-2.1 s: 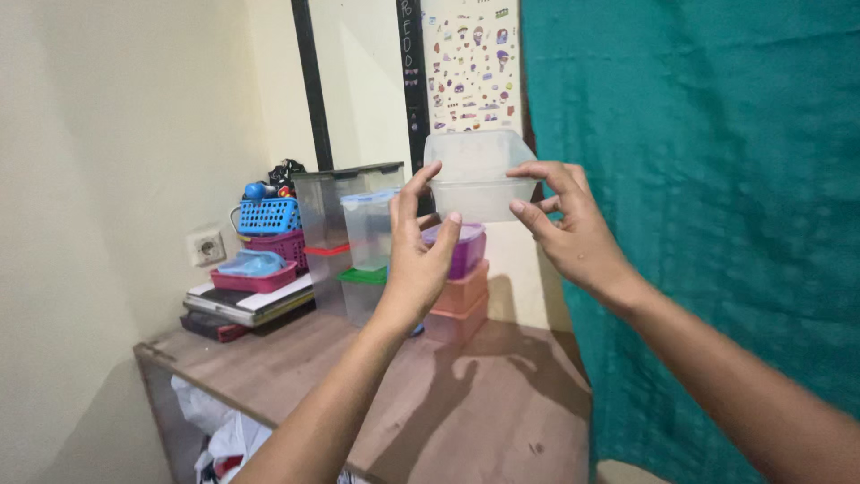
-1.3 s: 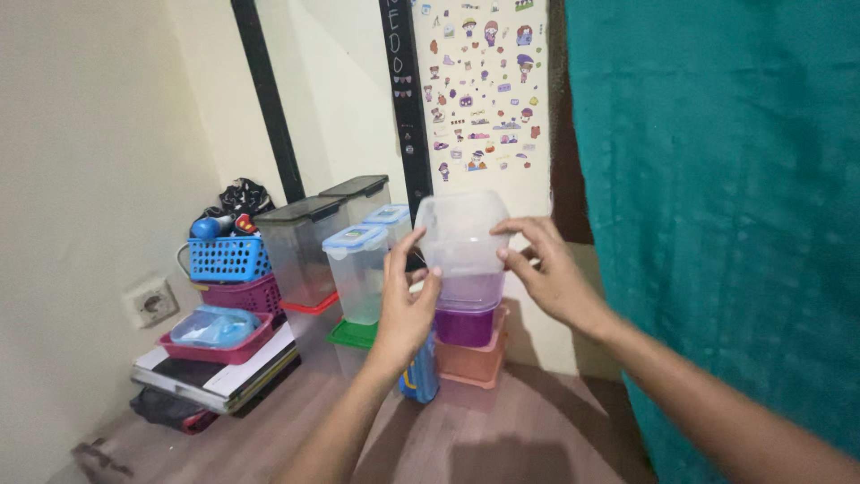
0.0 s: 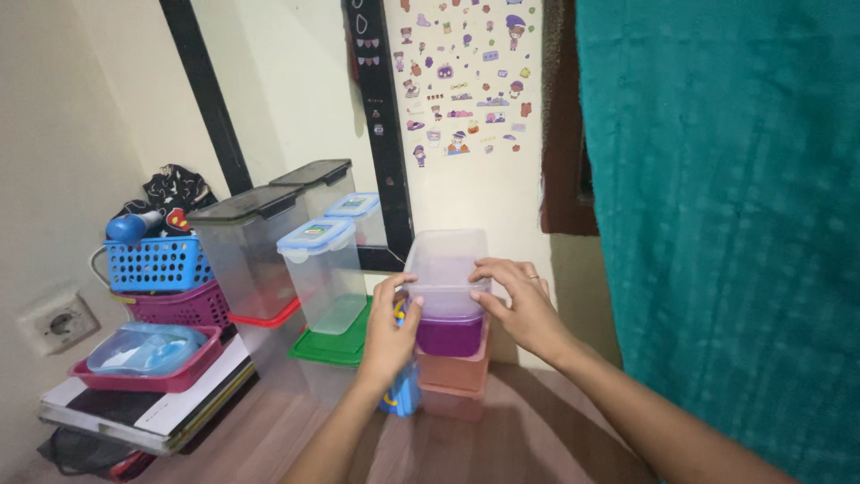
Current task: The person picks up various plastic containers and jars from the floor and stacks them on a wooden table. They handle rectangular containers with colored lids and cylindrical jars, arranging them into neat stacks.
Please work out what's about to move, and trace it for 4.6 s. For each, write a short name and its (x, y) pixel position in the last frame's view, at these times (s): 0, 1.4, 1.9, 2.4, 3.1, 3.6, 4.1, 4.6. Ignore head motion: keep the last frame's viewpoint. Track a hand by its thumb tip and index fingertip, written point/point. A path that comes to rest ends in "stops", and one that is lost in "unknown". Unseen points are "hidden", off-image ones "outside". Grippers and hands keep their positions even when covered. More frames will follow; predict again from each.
clear rectangular plastic container: (446, 272) (477, 284) stops
left hand: (419, 298)/(413, 275) (671, 416)/(657, 350) outside unknown
right hand: (474, 298)/(472, 282) (726, 432)/(713, 363) outside unknown

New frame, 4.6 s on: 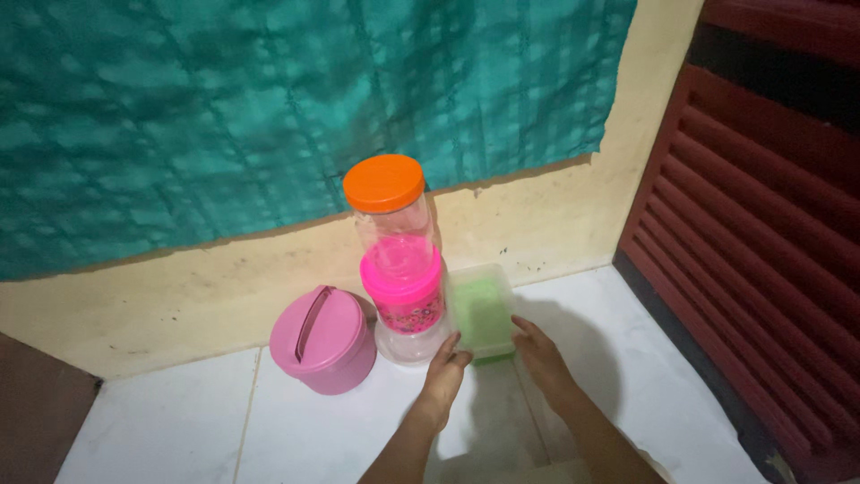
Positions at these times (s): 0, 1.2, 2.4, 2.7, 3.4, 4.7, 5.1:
clear rectangular plastic container: (481, 309) (536, 176) outside hidden hidden outside outside
left hand: (469, 356)/(457, 333) (495, 299)/(485, 225) unknown
right hand: (516, 335)/(513, 319) (587, 247)/(600, 188) unknown

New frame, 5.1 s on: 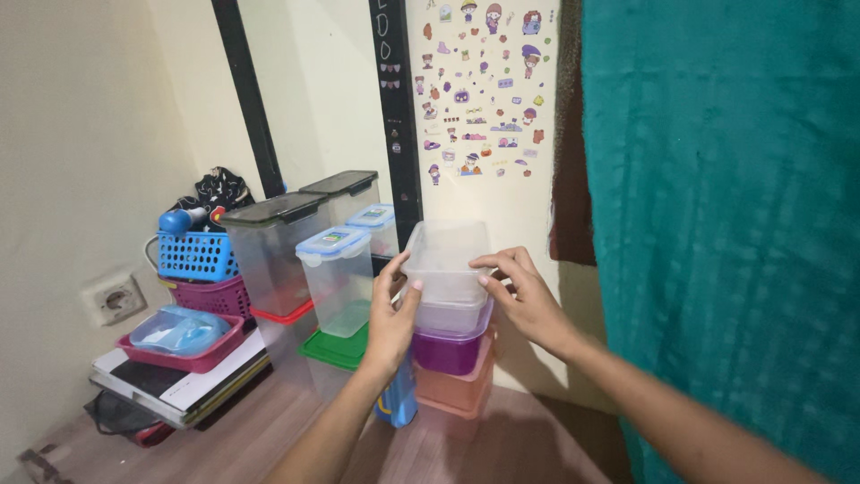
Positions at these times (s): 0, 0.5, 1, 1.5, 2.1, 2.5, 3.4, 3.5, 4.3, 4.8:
clear rectangular plastic container: (447, 262) (450, 265) (450, 264) (450, 265) (486, 256) stops
left hand: (419, 283)/(405, 254) (415, 288)/(401, 257) (412, 294)/(413, 277) (413, 295)/(406, 272) (536, 401)/(489, 343) outside unknown
right hand: (480, 281)/(471, 265) (474, 291)/(469, 272) (473, 286)/(470, 266) (470, 300)/(468, 256) (569, 405)/(555, 338) outside unknown

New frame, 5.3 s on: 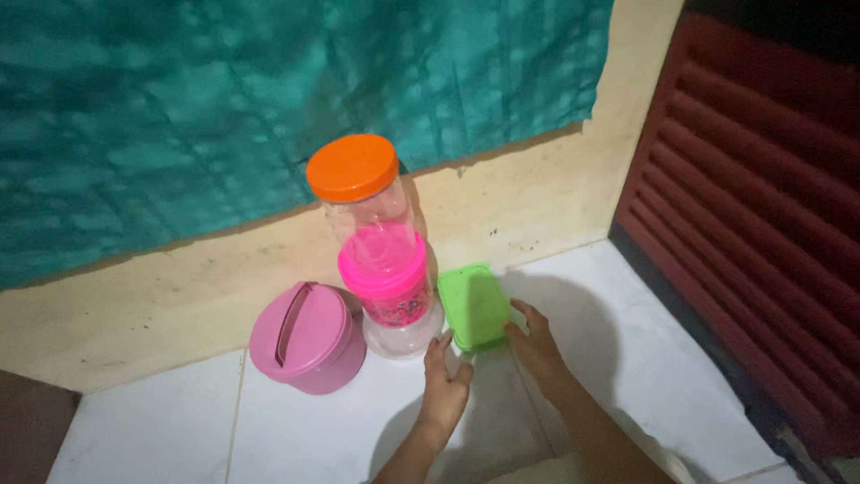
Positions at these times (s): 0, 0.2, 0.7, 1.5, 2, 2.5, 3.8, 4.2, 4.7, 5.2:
green lidded container: (474, 308) (474, 308) (488, 307) (437, 355) (189, 368) outside hidden hidden hidden hidden
left hand: (466, 365)/(447, 335) (473, 366)/(452, 334) (483, 358)/(473, 329) (402, 384)/(382, 334) outside unknown
right hand: (508, 323)/(514, 304) (506, 329)/(511, 307) (519, 331)/(520, 308) (434, 387)/(433, 316) outside/(47, 428) unknown

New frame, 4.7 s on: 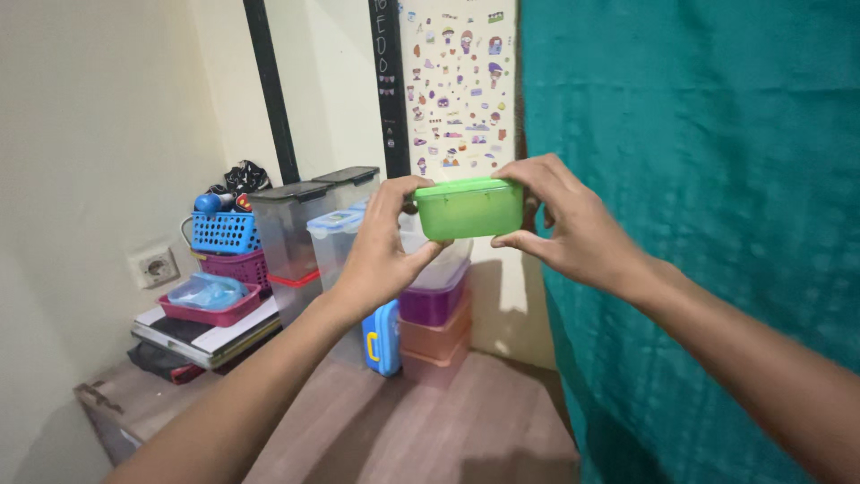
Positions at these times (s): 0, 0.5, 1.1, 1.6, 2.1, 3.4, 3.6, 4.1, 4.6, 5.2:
green lidded container: (469, 208) (414, 204) (416, 208) (421, 206) (426, 204) (428, 194) (428, 194) (428, 194) (428, 194) hidden
left hand: (447, 240)/(428, 185) (398, 228)/(380, 181) (399, 223)/(382, 188) (400, 217)/(390, 191) (404, 223)/(394, 192) (552, 308)/(532, 250) (648, 388)/(632, 323) outside unknown
right hand: (500, 247)/(498, 179) (429, 231)/(426, 179) (425, 236)/(421, 193) (424, 231)/(418, 196) (431, 220)/(424, 201) (560, 318)/(552, 270) (688, 419)/(671, 359) outside unknown

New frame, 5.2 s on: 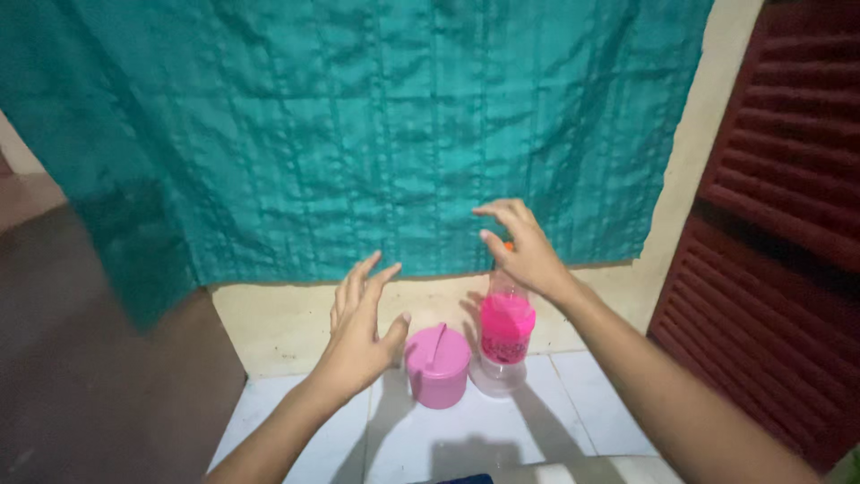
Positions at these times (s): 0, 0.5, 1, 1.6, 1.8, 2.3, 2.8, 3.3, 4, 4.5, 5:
stacked jars with pink and orange lids: (507, 309) (507, 309) (507, 309) (503, 298) (507, 299) (549, 300) (572, 313) (573, 318) stops
left hand: (405, 322)/(395, 268) (452, 355)/(442, 322) (483, 304)/(471, 298) (487, 310)/(505, 322) (491, 311)/(504, 326) (530, 313)/(536, 328) (552, 327)/(548, 339) (548, 334)/(534, 339) (524, 387)/(511, 380) (515, 390)/(509, 384) (496, 396)/(471, 376)
right hand: (484, 237)/(477, 213) (531, 301)/(535, 284) (544, 287)/(537, 282) (544, 306)/(526, 322) (550, 306)/(533, 324) (594, 308)/(579, 321) (617, 323)/(601, 331) (619, 326)/(603, 334) (595, 393)/(591, 399) (521, 375)/(526, 377) (528, 398)/(528, 393)

